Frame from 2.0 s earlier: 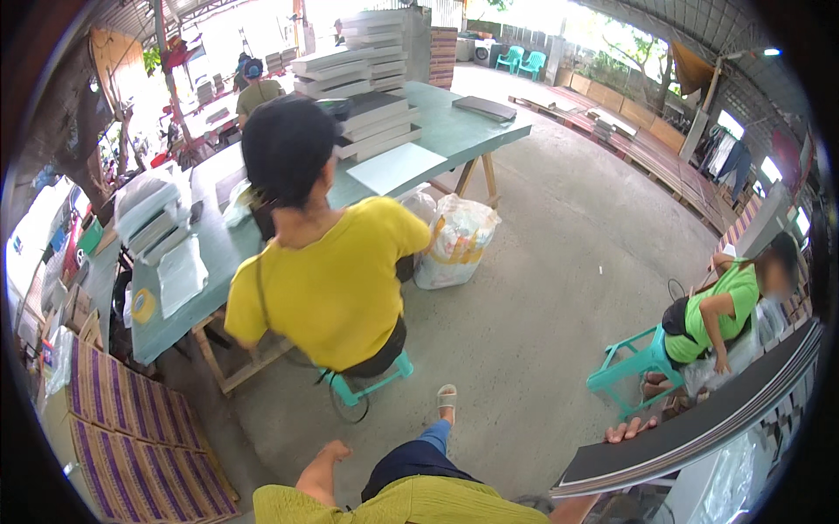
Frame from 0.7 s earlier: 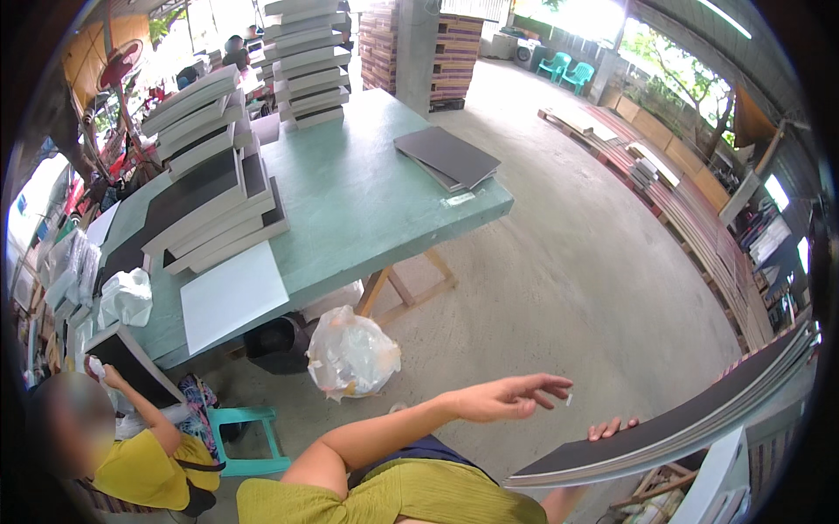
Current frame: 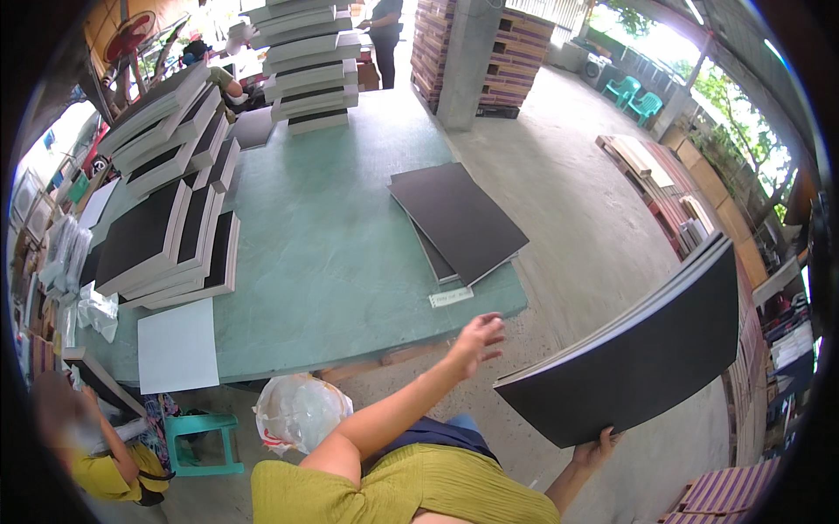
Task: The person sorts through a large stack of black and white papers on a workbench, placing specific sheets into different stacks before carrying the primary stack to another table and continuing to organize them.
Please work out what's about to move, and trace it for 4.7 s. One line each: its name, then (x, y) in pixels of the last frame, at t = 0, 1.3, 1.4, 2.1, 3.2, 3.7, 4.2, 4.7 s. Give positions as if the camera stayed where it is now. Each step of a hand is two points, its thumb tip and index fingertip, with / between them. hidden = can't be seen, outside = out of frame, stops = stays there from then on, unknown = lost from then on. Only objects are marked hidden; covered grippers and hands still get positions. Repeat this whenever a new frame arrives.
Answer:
stack of black and white sheets: (636, 360) (567, 166) (564, 162) (503, 163) (449, 221) (449, 207) (435, 212) (450, 222)
thin pile of black sheets: (458, 220) (457, 210) (453, 215) (432, 226) hidden hidden hidden hidden
left hand: (501, 324)/(500, 320) (435, 261)/(419, 254) (437, 267)/(421, 258) (408, 259)/(412, 267) (437, 226)/(409, 243) (437, 241)/(407, 222) (408, 258)/(358, 255) (448, 274)/(406, 285)
right hand: (609, 429)/(623, 409) (550, 213)/(545, 203) (547, 213)/(545, 202) (541, 193)/(534, 180) (501, 246)/(499, 249) (465, 182)/(462, 152) (460, 172)/(452, 151) (470, 176)/(456, 156)

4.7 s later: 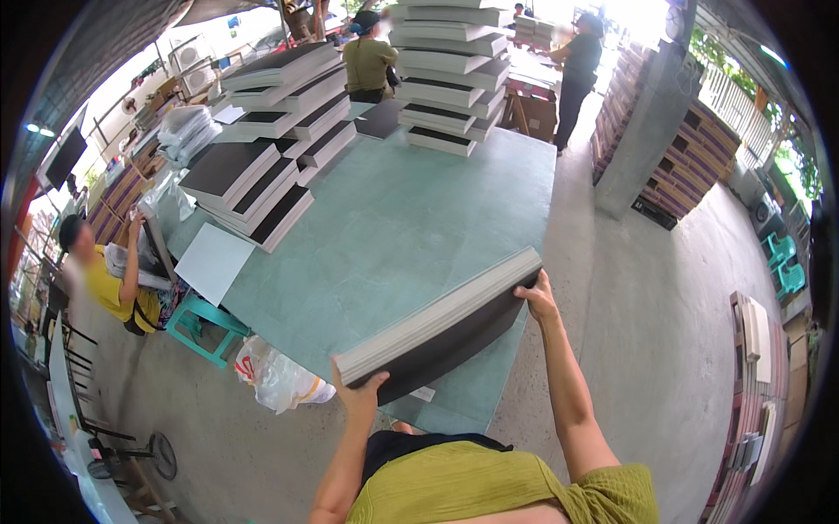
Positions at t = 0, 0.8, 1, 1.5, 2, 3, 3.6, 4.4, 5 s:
stack of black and white sheets: (443, 330) (461, 331) (466, 330) (451, 311) (457, 336) (446, 359) (473, 340) stops
left hand: (388, 377)/(350, 357) (421, 381)/(412, 317) (423, 368)/(410, 321) (406, 315)/(400, 300) (414, 345)/(413, 343) (403, 365)/(385, 345) (275, 431)/(266, 426) (278, 516)/(282, 517) (265, 477)/(264, 479)
right hand: (512, 292)/(518, 259) (513, 295)/(519, 263) (512, 293)/(520, 260) (473, 224)/(497, 185) (525, 386)/(531, 379) (473, 424)/(501, 398) (390, 384)/(409, 353) (311, 244)/(318, 188) (348, 211)/(358, 166)

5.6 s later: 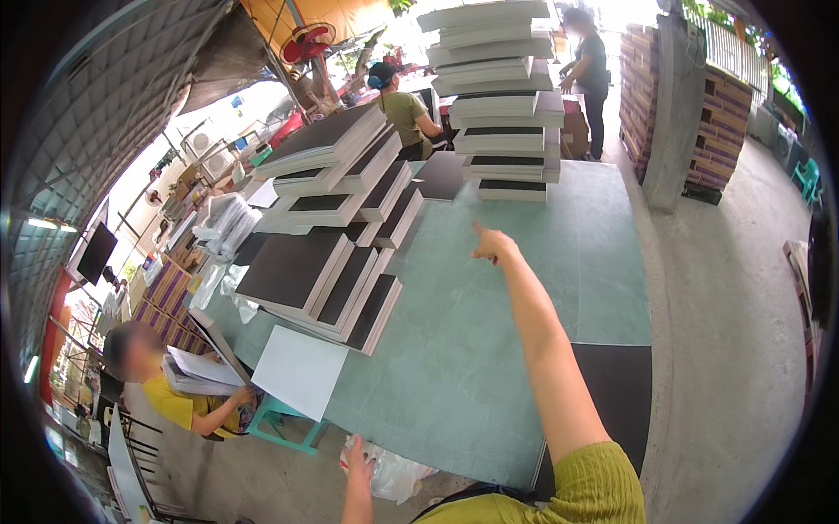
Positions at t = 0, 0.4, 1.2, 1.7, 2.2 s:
left hand: (359, 437)/(346, 444) (378, 417)/(354, 440) (372, 462)/(372, 466) outside outside
right hand: (474, 258)/(476, 221) (464, 247)/(466, 214) (425, 361)/(432, 337) (387, 407)/(387, 398) outside/(348, 522)

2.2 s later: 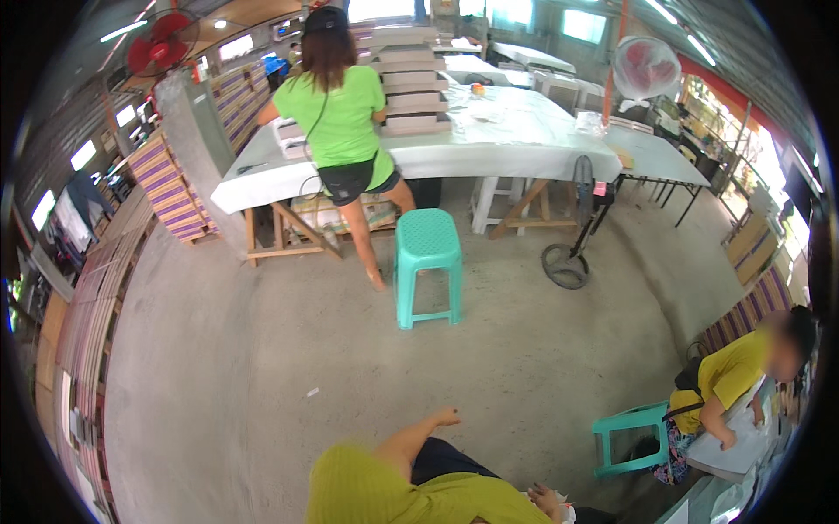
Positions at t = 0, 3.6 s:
right hand: (527, 492)/(535, 486) (743, 255)/(745, 256)

